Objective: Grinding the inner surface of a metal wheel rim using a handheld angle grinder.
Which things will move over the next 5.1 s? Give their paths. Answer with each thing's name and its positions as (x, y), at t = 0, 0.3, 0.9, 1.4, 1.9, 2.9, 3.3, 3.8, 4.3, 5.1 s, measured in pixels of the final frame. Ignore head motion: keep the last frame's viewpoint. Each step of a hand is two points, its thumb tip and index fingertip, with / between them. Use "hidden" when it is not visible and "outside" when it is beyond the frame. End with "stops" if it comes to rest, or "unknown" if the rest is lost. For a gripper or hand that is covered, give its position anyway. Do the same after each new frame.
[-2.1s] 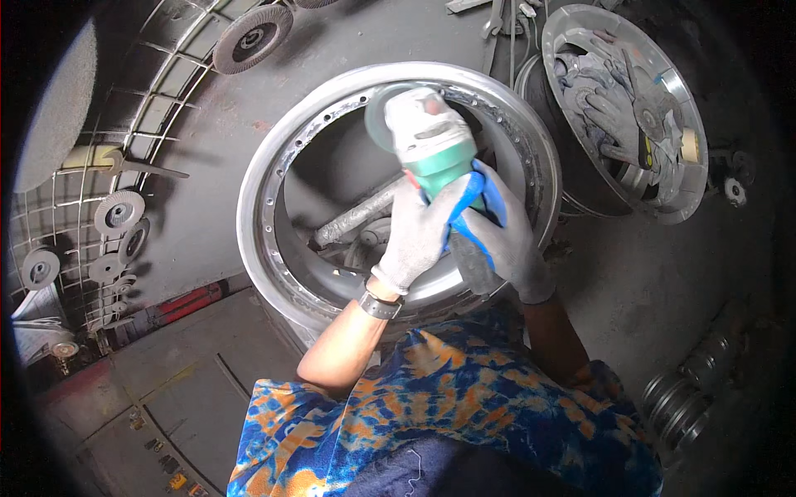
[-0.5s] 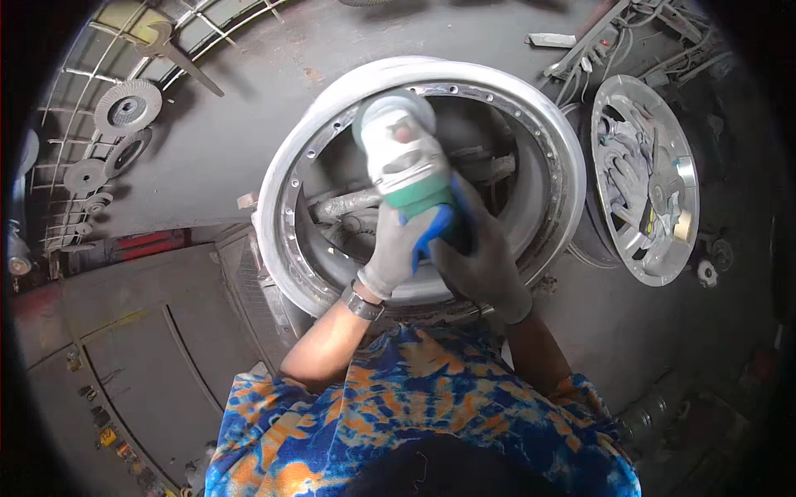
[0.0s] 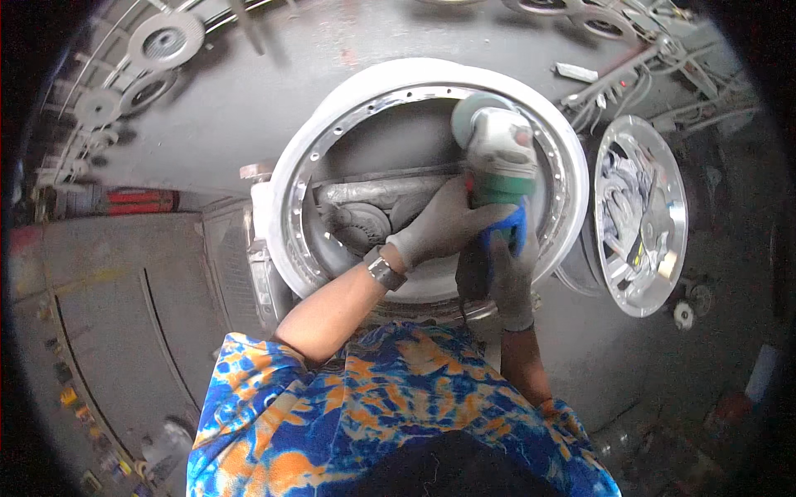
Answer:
green and silver angle grinder: (500, 181) (395, 203) (437, 180) (515, 188) (381, 212) (464, 176) (438, 185) (394, 195) (521, 198) (533, 204)
left hand: (511, 209)/(509, 189) (415, 218)/(417, 189) (456, 210)/(460, 182) (522, 216)/(526, 191) (408, 231)/(405, 200) (476, 204)/(476, 182) (457, 211)/(458, 180) (417, 220)/(405, 178) (525, 222)/(528, 204) (536, 227)/(539, 211)
right hand: (495, 226)/(514, 195) (417, 244)/(425, 182) (441, 232)/(457, 180) (501, 228)/(521, 198) (402, 254)/(407, 186) (465, 224)/(482, 175) (443, 233)/(469, 171) (417, 244)/(432, 175) (509, 239)/(525, 207) (516, 240)/(526, 216)

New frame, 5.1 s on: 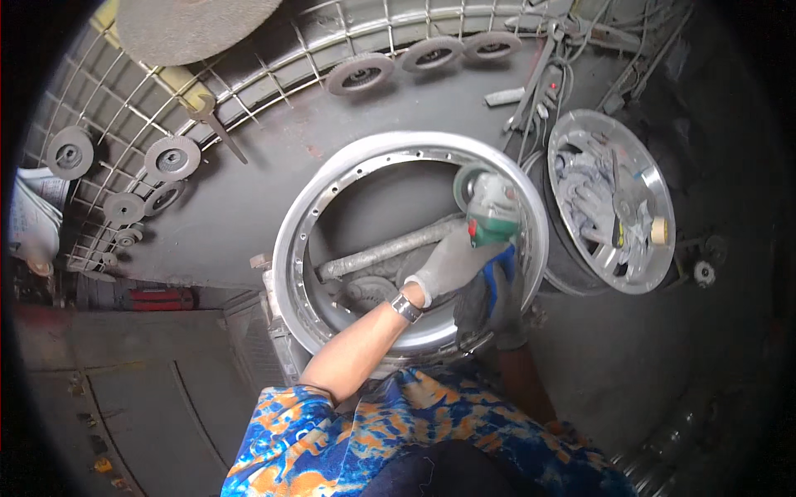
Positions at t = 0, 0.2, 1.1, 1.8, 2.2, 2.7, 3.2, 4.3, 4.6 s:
green and silver angle grinder: (493, 229) (462, 216) (497, 274) (492, 289) (487, 278) (496, 291) (500, 306) (372, 278) (368, 259)
left hand: (498, 247)/(499, 233) (479, 234)/(482, 227) unknown
right hand: (489, 265)/(495, 242) (469, 252)/(476, 221) (488, 304)/(489, 275) (482, 321)/(484, 290) (478, 311)/(481, 280) (485, 326)/(494, 288) (486, 340)/(497, 302) (386, 316)/(380, 252) (390, 300)/(386, 232)

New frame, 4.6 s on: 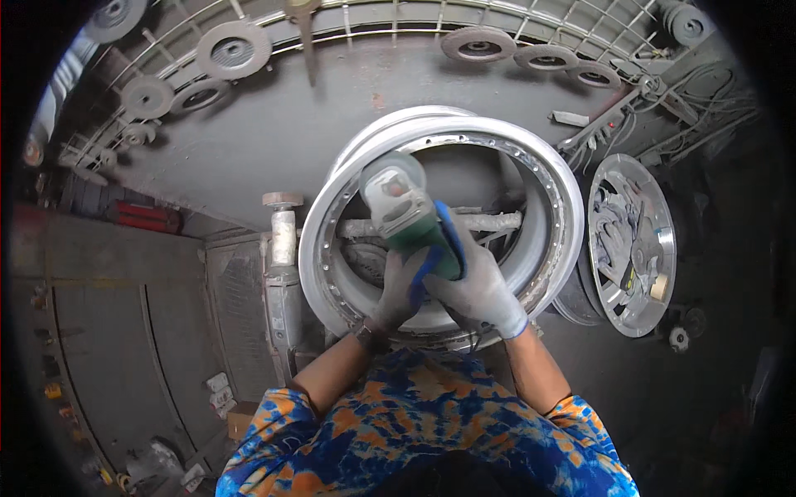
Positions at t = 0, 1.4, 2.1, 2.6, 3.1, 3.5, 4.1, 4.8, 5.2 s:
green and silver angle grinder: (414, 227) (540, 264) (535, 238) (537, 245) (513, 216) (444, 217) (502, 215) (465, 217) (488, 214)
left hand: (440, 260)/(441, 235) (549, 282)/(543, 267) (539, 254)/(540, 239) (550, 268)/(548, 252) (522, 236)/(521, 217) (462, 235)/(464, 208) (519, 235)/(514, 213) (476, 233)/(479, 212) (500, 233)/(502, 214)
right hand: (429, 278)/(442, 206) (500, 311)/(532, 289) (522, 269)/(537, 240) (523, 279)/(535, 260) (501, 256)/(511, 222) (452, 267)/(473, 200) (498, 254)/(508, 219) (465, 261)/(477, 209) (480, 257)/(499, 210)

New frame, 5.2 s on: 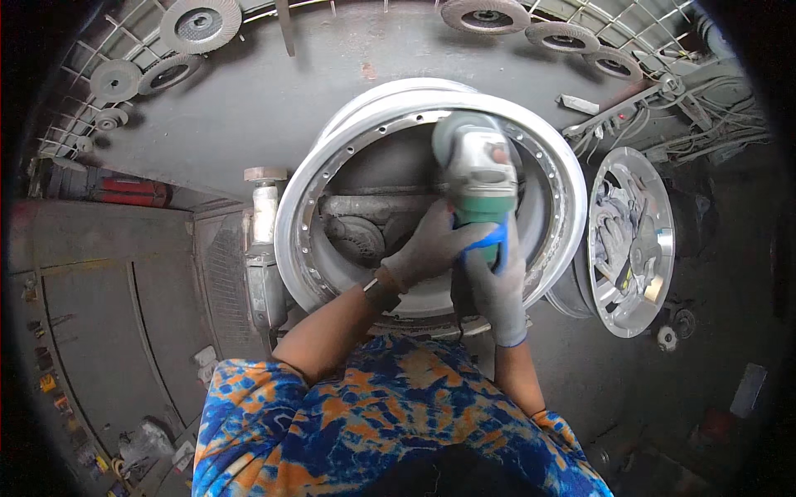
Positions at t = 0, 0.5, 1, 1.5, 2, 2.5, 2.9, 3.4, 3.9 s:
green and silver angle grinder: (483, 204) (466, 208) (520, 217) (433, 206) (403, 213) (532, 236) (519, 225) (519, 227) (491, 203)
left hand: (495, 227)/(498, 205) (474, 235)/(483, 209) (528, 242)/(534, 224) (453, 234)/(457, 208) (426, 233)/(428, 206) (541, 258)/(540, 242) (525, 248)/(530, 232) (525, 250)/(528, 235) (500, 239)/(507, 219)
right hand: (470, 249)/(495, 199) (460, 252)/(482, 198) (498, 258)/(520, 223) (433, 258)/(454, 198) (416, 271)/(438, 188) (508, 269)/(528, 241) (492, 261)/(519, 229) (494, 262)/(519, 232) (479, 243)/(503, 212)

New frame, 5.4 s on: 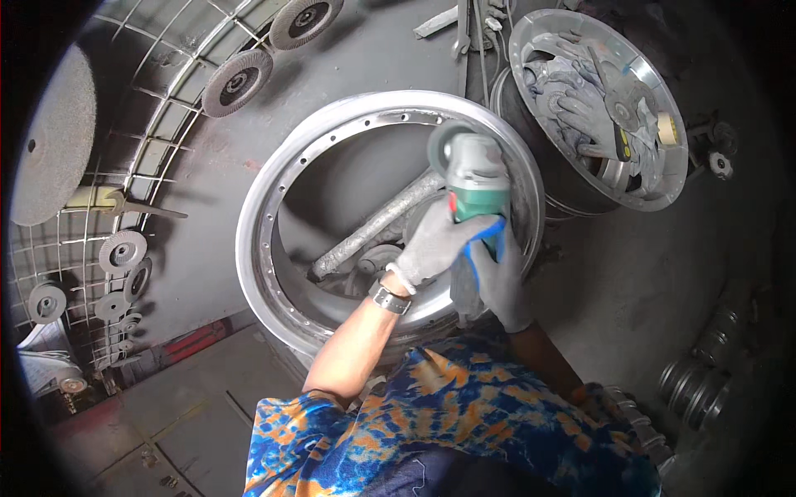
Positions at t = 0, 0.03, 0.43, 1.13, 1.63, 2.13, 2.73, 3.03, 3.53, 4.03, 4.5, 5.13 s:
green and silver angle grinder: (478, 199) (470, 196) (466, 197) (374, 205) (479, 192) (478, 189) (442, 184) (341, 238) (511, 217) (543, 269) (553, 309) (536, 314)
spokeless silver wheel rim with bolt holes: (391, 226) (391, 226) (391, 226) (391, 226) (391, 226) (391, 226) (391, 226) (391, 226) (391, 226) (391, 226) (396, 224) (410, 201)
left hand: (492, 222)/(492, 209) (485, 218)/(487, 205) (482, 217)/(485, 203) (396, 216)/(398, 190) (497, 214)/(499, 203) (498, 205)/(502, 195) (462, 207)/(461, 196) (368, 246)/(354, 215) (531, 242)/(520, 235) (231, 265)/(221, 268) (268, 233)/(256, 238) (361, 344)/(359, 336)
right hand: (471, 240)/(484, 207) (465, 237)/(479, 201) (457, 240)/(483, 196) (397, 255)/(409, 172) (476, 235)/(488, 201) (476, 240)/(488, 197) (448, 237)/(462, 185) (380, 272)/(368, 194) (495, 274)/(514, 239) (537, 298)/(533, 267) (547, 333)/(547, 295) (534, 340)/(532, 292)

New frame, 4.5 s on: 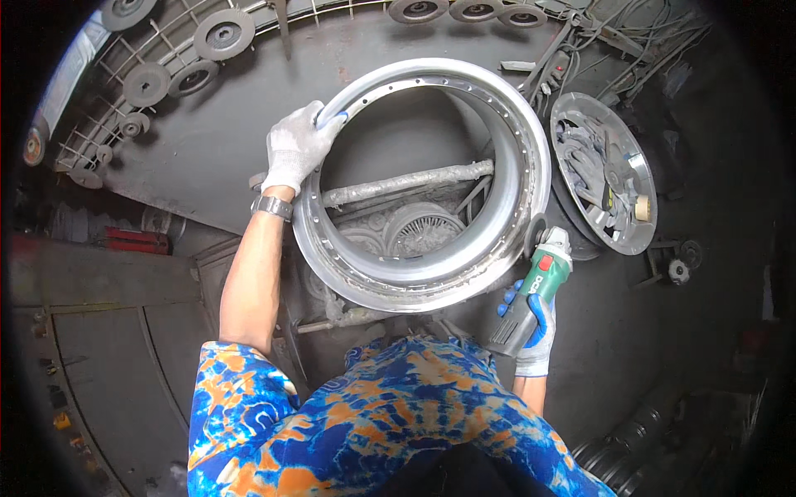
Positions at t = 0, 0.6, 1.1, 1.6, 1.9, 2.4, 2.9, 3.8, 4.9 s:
green and silver angle grinder: (541, 281) (534, 270) (442, 184) (378, 187) (456, 142) (426, 149) (485, 144) (427, 157) (509, 175)
left hand: (345, 117)/(323, 120) (339, 279)/(336, 275) (420, 234)/(423, 213) (403, 216)/(399, 195) (464, 150)/(467, 142) (442, 164)/(441, 151) (491, 149)/(499, 139) (444, 167)/(445, 152) (519, 183)/(513, 175)
right hand: (535, 296)/(534, 274) (532, 287)/(531, 256) (437, 220)/(455, 161) (403, 210)/(393, 148) (457, 175)/(468, 136) (436, 181)/(444, 133) (477, 177)/(488, 149) (440, 186)/(441, 136) (502, 206)/(506, 192)

